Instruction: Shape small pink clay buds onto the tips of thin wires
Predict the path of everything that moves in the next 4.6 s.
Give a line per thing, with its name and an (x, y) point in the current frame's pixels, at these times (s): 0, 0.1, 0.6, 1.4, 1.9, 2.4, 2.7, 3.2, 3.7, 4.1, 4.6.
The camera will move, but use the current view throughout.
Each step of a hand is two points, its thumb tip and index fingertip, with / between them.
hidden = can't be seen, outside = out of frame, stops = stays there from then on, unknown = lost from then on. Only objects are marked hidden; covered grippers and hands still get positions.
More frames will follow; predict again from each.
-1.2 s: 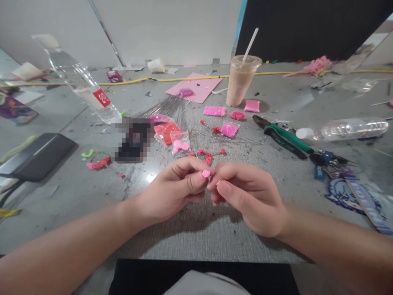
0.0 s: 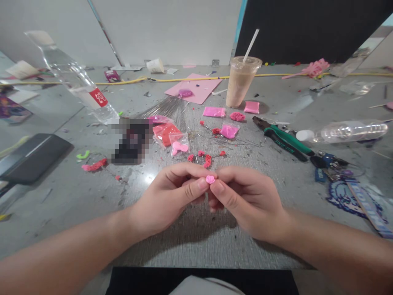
pink clay bud on thin wire: (210, 179) (210, 179) (212, 186) (210, 188) (211, 198) (206, 198) stops
small lump of pink clay: hidden hidden hidden hidden hidden hidden (180, 170) (197, 180) (196, 174) (193, 174) (191, 181)
left hand: (209, 185)/(214, 179) (208, 184)/(216, 180) (213, 191)/(236, 186) (210, 188)/(224, 190) (204, 193)/(209, 195) (191, 171)/(189, 162) (181, 177)/(179, 173) (207, 196)/(197, 186) (207, 183)/(201, 182) (202, 180)/(198, 182) (192, 189)/(194, 188)
right hand: (210, 188)/(214, 203) (210, 188)/(215, 202) (208, 200)/(218, 205) (209, 202)/(221, 203) (228, 161)/(231, 170) (221, 162)/(224, 171) (215, 170)/(219, 179) (204, 189)/(202, 188) (205, 182)/(205, 184) (216, 170)/(220, 179) (204, 177)/(206, 178)

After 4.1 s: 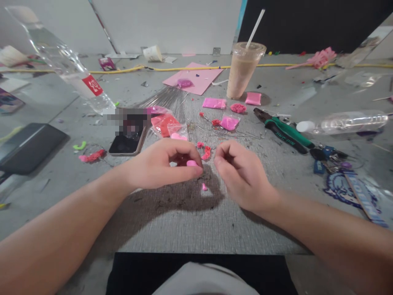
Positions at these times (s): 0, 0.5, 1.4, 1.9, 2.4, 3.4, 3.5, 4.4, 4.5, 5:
small lump of pink clay: (192, 164) (189, 172) hidden hidden hidden (185, 173) (186, 172) (191, 171) stops
left hand: (201, 170)/(197, 172) (190, 179)/(193, 179) (202, 174)/(200, 180) (201, 168)/(201, 176) (199, 170)/(198, 176) (186, 179)/(188, 175) (187, 178)/(189, 176) (193, 176)/(191, 181) (193, 176)/(191, 181) (186, 177)/(189, 176)
right hand: (215, 160)/(218, 169) (203, 167)/(204, 168) (201, 176)/(197, 175) (205, 170)/(195, 169) (201, 175)/(204, 168) (205, 170)/(210, 170) (204, 170)/(210, 171) (201, 177)/(196, 179) (203, 175)/(200, 180) (203, 163)/(204, 167)

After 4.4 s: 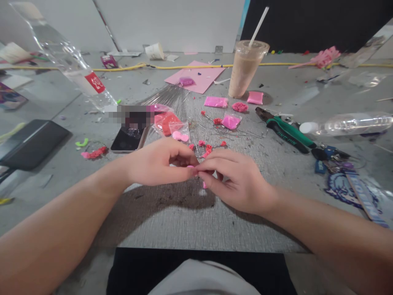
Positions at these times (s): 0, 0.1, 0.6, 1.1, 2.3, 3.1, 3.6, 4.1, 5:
pink clay bud on thin wire: (204, 185) (204, 185) (204, 185) (204, 185) (204, 185) (204, 185) (204, 185) (205, 185) (207, 163)
tiny pink clay petal: hidden hidden hidden hidden (202, 166) (208, 161) (212, 158) (214, 150) (220, 177)
left hand: (194, 173)/(192, 178) (194, 174)/(192, 178) (187, 174)/(190, 173) (200, 159)/(195, 163) (201, 166)/(197, 173) (196, 175)/(193, 179) (199, 174)/(198, 177) (202, 185)/(207, 188) (210, 162)/(211, 178)
right hand: (202, 174)/(197, 177) (204, 172)/(201, 177) (204, 160)/(206, 165) (205, 163)/(201, 167) (202, 171)/(202, 170) (201, 179)/(204, 177) (207, 163)/(217, 164) (211, 153)/(223, 167) (218, 182)/(220, 202)

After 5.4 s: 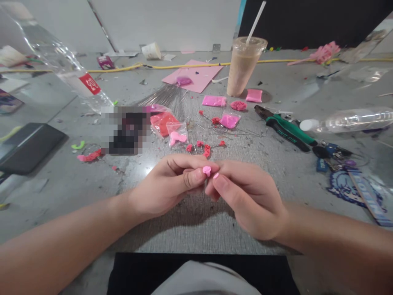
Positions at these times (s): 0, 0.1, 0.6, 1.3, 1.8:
left hand: (210, 173)/(221, 175) (209, 172)/(221, 178) (209, 173)/(220, 175) (210, 177)/(220, 173) (211, 181)/(227, 169)

